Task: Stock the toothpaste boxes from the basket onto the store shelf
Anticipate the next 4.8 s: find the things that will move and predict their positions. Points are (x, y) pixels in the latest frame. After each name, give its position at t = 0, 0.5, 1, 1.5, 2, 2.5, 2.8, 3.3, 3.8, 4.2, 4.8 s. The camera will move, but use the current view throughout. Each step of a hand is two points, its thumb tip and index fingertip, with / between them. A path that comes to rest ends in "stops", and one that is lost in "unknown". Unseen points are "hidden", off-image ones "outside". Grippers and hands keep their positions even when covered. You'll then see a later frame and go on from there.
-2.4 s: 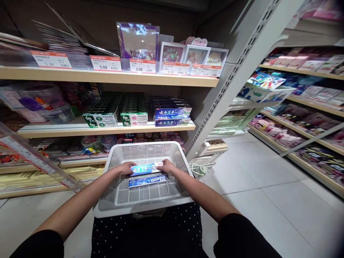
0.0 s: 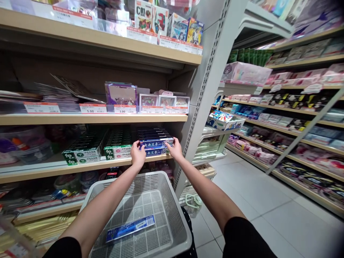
blue toothpaste box: (131, 228) (131, 228) (131, 228) (131, 228) (128, 227) (130, 222) (130, 220) (131, 204) (135, 189) (152, 153) (156, 144)
left hand: (144, 146)/(141, 141) (143, 144)/(141, 140) (144, 149)/(139, 139) (125, 209)/(132, 198) (110, 244)/(122, 226) (106, 238)/(120, 218) (111, 229)/(117, 210) (117, 204)/(112, 204) (121, 191)/(114, 189) (136, 154)/(131, 150) (143, 145)/(141, 142)
right hand: (167, 143)/(171, 137) (165, 141)/(170, 136) (167, 143)/(176, 136) (147, 205)/(142, 193) (147, 235)/(137, 217) (146, 219)/(142, 209) (146, 218)/(145, 206) (145, 200)/(148, 198) (151, 183)/(152, 182) (168, 149)/(167, 144) (171, 143)/(172, 137)

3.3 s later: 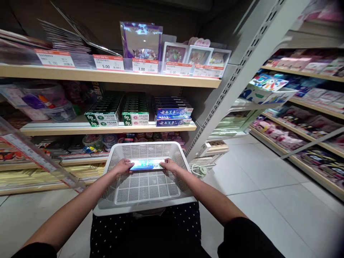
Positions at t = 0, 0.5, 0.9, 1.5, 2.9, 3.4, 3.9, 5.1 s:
blue toothpaste box: (147, 165) (152, 154) (171, 122) (176, 114) (175, 113) hidden hidden hidden
bunch of blue toothpaste boxes: hidden hidden hidden hidden (173, 108) (175, 110) (181, 114) (133, 179)
left hand: (136, 163)/(132, 162) (141, 154)/(134, 152) (156, 121)/(150, 117) (161, 113)/(159, 110) (125, 161)/(123, 145) (168, 115)/(166, 103) (173, 128)/(173, 111) (109, 179)/(109, 172)
right hand: (160, 163)/(162, 163) (166, 151)/(167, 150) (189, 119)/(189, 115) (192, 114)/(194, 108) (188, 127)/(186, 120) (168, 85)/(168, 91) unknown

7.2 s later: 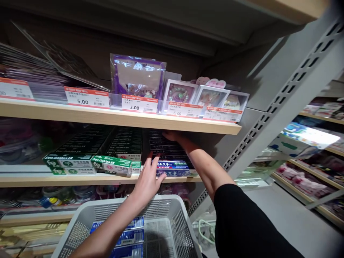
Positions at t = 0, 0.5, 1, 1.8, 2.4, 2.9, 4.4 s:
bunch of blue toothpaste boxes: (169, 154) (169, 157) (175, 173) outside outside outside outside
left hand: (164, 172)/(161, 155) (168, 179)/(157, 156) (174, 208)/(160, 170) outside outside (86, 225)/(89, 202) (116, 213)/(119, 193)
right hand: (162, 134)/(162, 132) (160, 135)/(161, 133) (162, 140)/(164, 142) (95, 212)/(109, 206) outside (125, 226)/(129, 203) (159, 139)/(162, 134)

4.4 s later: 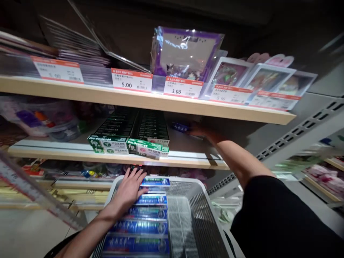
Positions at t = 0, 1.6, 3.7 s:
small bunch of blue toothpaste boxes: (183, 128) (141, 189) (147, 186)
bunch of green toothpaste boxes: (150, 136) (150, 136) (197, 225)
left hand: (148, 189)/(147, 174) (100, 197)/(107, 182) (183, 218)/(178, 198)
right hand: (182, 127)/(185, 122) (176, 197)/(172, 181) (227, 207)/(202, 196)

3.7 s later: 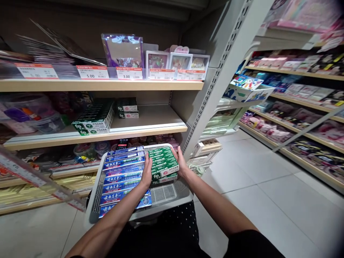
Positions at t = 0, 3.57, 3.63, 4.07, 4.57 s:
bunch of green toothpaste boxes: (163, 163) (169, 180) (169, 180) (169, 180) hidden
bunch of green toothpaste boxes: (128, 108) (130, 113) (133, 117) (162, 156) (164, 175)
left hand: (151, 158)/(150, 152) (138, 126)/(133, 111) (140, 130)/(135, 115) (167, 173)/(161, 154) (169, 197)/(166, 173)

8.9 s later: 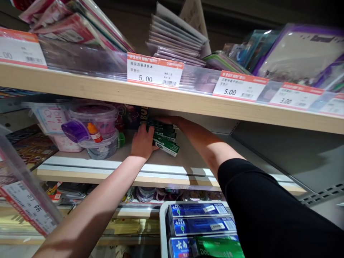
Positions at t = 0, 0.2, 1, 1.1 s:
small bunch of green toothpaste boxes: (163, 137) (165, 142) outside outside
left hand: (158, 146)/(155, 129) (162, 154)/(158, 129) outside outside
right hand: (154, 118)/(155, 121) (155, 121)/(157, 124) outside/(273, 219) outside/(272, 229)

